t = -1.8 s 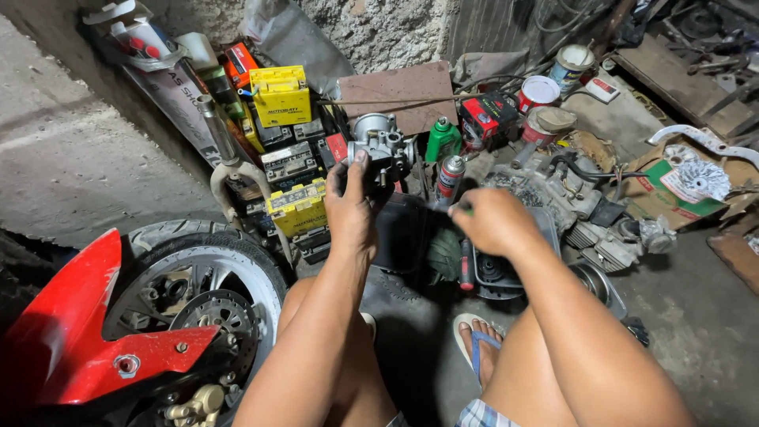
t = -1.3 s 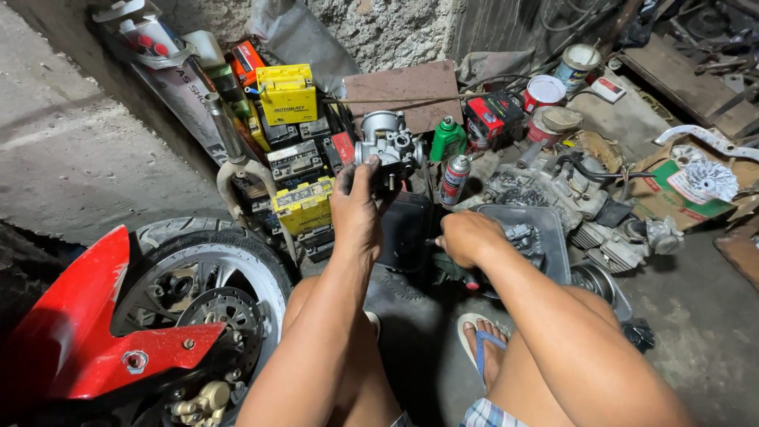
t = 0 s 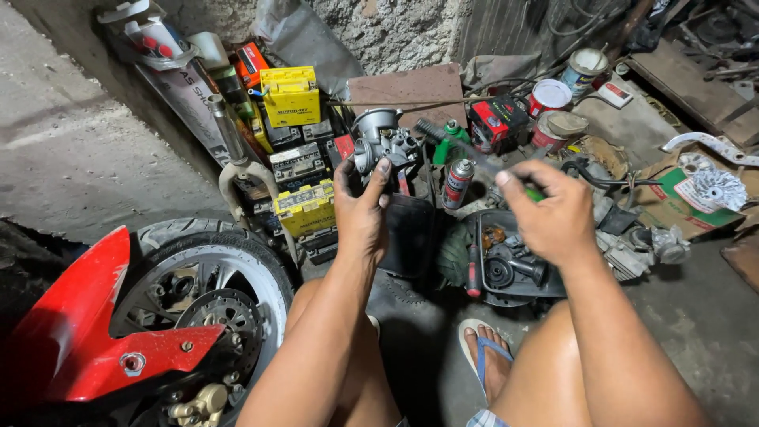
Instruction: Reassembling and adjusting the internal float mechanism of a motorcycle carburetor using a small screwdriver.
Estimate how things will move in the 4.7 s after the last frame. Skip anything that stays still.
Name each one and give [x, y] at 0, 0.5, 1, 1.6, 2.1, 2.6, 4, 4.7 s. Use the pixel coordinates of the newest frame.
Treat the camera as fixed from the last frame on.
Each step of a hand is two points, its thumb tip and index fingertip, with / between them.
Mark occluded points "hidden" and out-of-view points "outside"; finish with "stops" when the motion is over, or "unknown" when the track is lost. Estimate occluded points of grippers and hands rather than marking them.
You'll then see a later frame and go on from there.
green-handled cleaning toothbrush: [484, 163] [458, 172] [453, 179] [444, 180] [448, 179] [444, 182] [452, 172] [442, 179]
left hand: [390, 159]/[364, 155] [390, 155]/[364, 151] [390, 163]/[352, 151] [389, 163]/[353, 156] [391, 163]/[351, 156] [386, 164]/[347, 157] [393, 166]/[349, 156] [406, 171]/[356, 156]
right hand: [507, 177]/[503, 180] [481, 187]/[480, 189] [471, 193]/[478, 193] [463, 197]/[471, 193] [465, 197]/[470, 194] [465, 200]/[472, 199] [461, 194]/[472, 190] [452, 203]/[466, 200]

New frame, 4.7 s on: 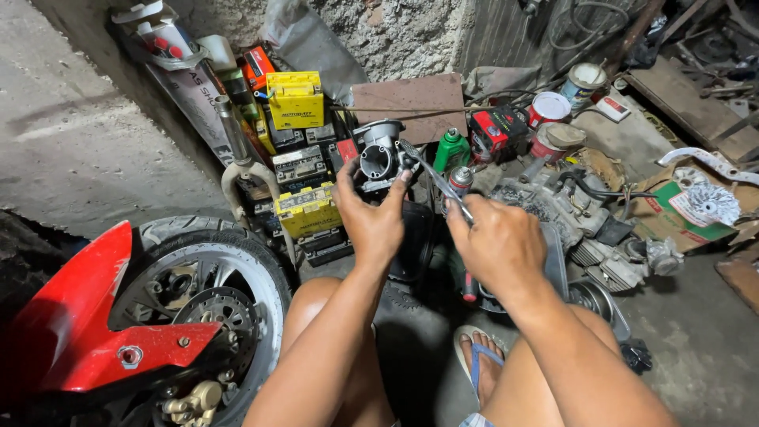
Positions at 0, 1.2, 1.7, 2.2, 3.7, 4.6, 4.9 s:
silver metal carburetor: [381, 155] [379, 156] [379, 155] [386, 152] [402, 150] [402, 153] [407, 154]
left hand: [406, 175]/[358, 159] [401, 173]/[357, 162] [396, 173]/[354, 161] [403, 173]/[361, 157] [401, 172]/[370, 160] [404, 171]/[371, 159] [410, 176]/[376, 160]
right hand: [450, 208]/[463, 205] [451, 208]/[464, 202] [475, 211]/[472, 212] [466, 206]/[468, 203] [463, 204]/[467, 196] [456, 206]/[463, 198] [454, 204]/[462, 195]

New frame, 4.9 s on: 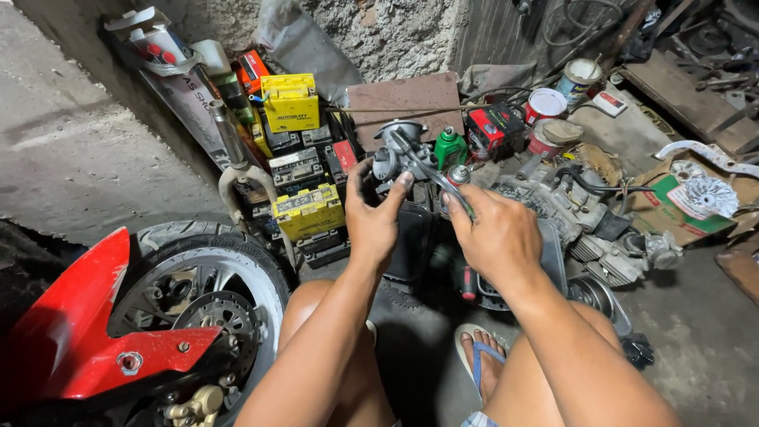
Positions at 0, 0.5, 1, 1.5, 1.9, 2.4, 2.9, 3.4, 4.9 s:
silver metal carburetor: [401, 153] [385, 152] [381, 151] [400, 150] [401, 158] [397, 162] [390, 158] [390, 160] [400, 153]
green-handled cleaning toothbrush: [438, 177] [434, 188] [447, 190] [475, 159] [467, 171] [474, 178] [477, 172] [475, 177] [484, 166]
left hand: [405, 175]/[371, 160] [392, 170]/[359, 163] [386, 168]/[358, 163] [383, 162]/[376, 159] [377, 165]/[373, 161] [364, 167]/[362, 164] [357, 163]/[361, 158] [360, 165]/[361, 157] [375, 161]/[361, 156]
right hand: [449, 202]/[457, 193] [447, 212]/[454, 208] [461, 214]/[468, 214] [493, 167]/[491, 169] [488, 176]/[485, 174] [496, 185]/[495, 180] [495, 181]/[497, 178] [497, 184]/[494, 181] [501, 180]/[498, 181]

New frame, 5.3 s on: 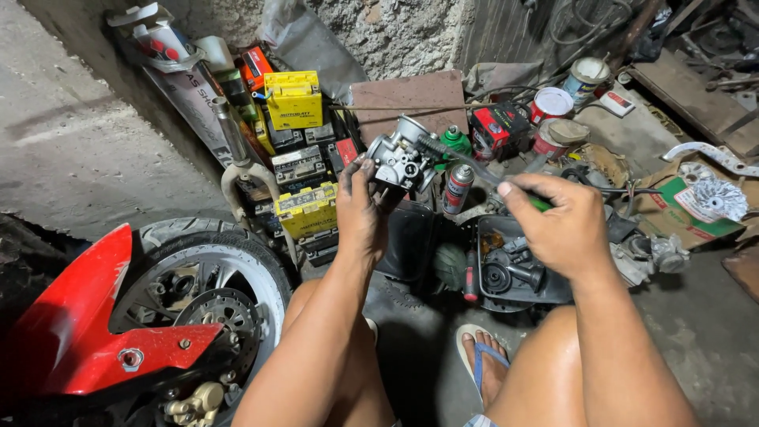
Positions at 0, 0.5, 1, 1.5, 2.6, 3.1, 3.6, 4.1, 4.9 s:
silver metal carburetor: [402, 154] [398, 152] [390, 151] [363, 153] [359, 160] [351, 165] [369, 176] [362, 185] [374, 194]
green-handled cleaning toothbrush: [487, 176] [491, 179] [488, 176] [463, 178] [445, 232] [453, 225] [465, 201] [461, 170] [451, 192]
left hand: [370, 158]/[365, 157] [363, 162]/[362, 163] [357, 155]/[357, 158] [335, 158]/[343, 159] [345, 169]/[358, 179] [335, 172]/[353, 182] [361, 193]/[357, 191] [350, 174]/[358, 179] [359, 186]/[359, 190]
right hand: [509, 187]/[507, 184] [509, 192]/[516, 185] [506, 188]/[513, 187] [469, 204]/[472, 198] [452, 232]/[457, 228] [463, 223]/[467, 224] [473, 211]/[474, 205] [478, 177]/[486, 189] [462, 190]/[473, 195]

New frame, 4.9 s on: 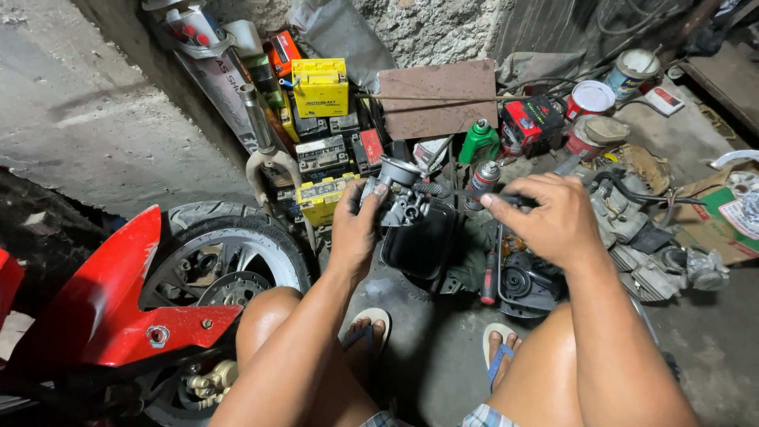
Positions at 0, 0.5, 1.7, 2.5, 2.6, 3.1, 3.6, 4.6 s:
green-handled cleaning toothbrush: [478, 196] [478, 194] [470, 188] [477, 182] [474, 185] [473, 180] [472, 189] [464, 197]
right hand: [490, 195]/[501, 200] [485, 195]/[508, 197] [484, 189]/[486, 211] [483, 189]/[508, 190] [481, 191]/[504, 191] [482, 186]/[503, 186] [482, 195]/[506, 195] [471, 205]/[500, 200]

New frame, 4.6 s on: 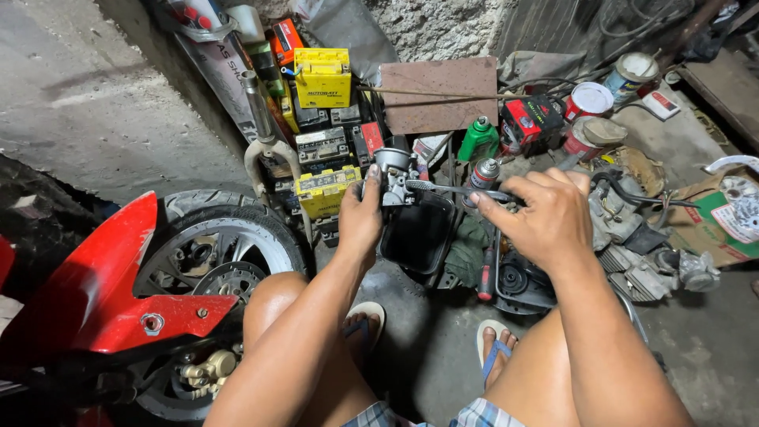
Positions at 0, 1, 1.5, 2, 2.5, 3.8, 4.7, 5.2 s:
silver metal carburetor: [394, 179] [394, 178] [385, 173] [369, 175] [376, 166] [409, 158] [384, 162] [381, 159]
green-handled cleaning toothbrush: [467, 192] [474, 190] [459, 184] [430, 189] [456, 180] [477, 170] [471, 169] [464, 179]
left hand: [380, 168]/[382, 182] [384, 170]/[392, 184] [371, 173]/[375, 189] [381, 179]/[368, 197] [368, 165]/[361, 175] [403, 193]/[392, 167] [380, 163]/[373, 171] [373, 161]/[368, 171]
right hand: [474, 200]/[502, 196] [486, 192]/[507, 202] [473, 194]/[491, 198] [440, 209]/[450, 218] [471, 194]/[469, 200] [493, 189]/[491, 195] [490, 175]/[492, 192] [483, 182]/[486, 192]

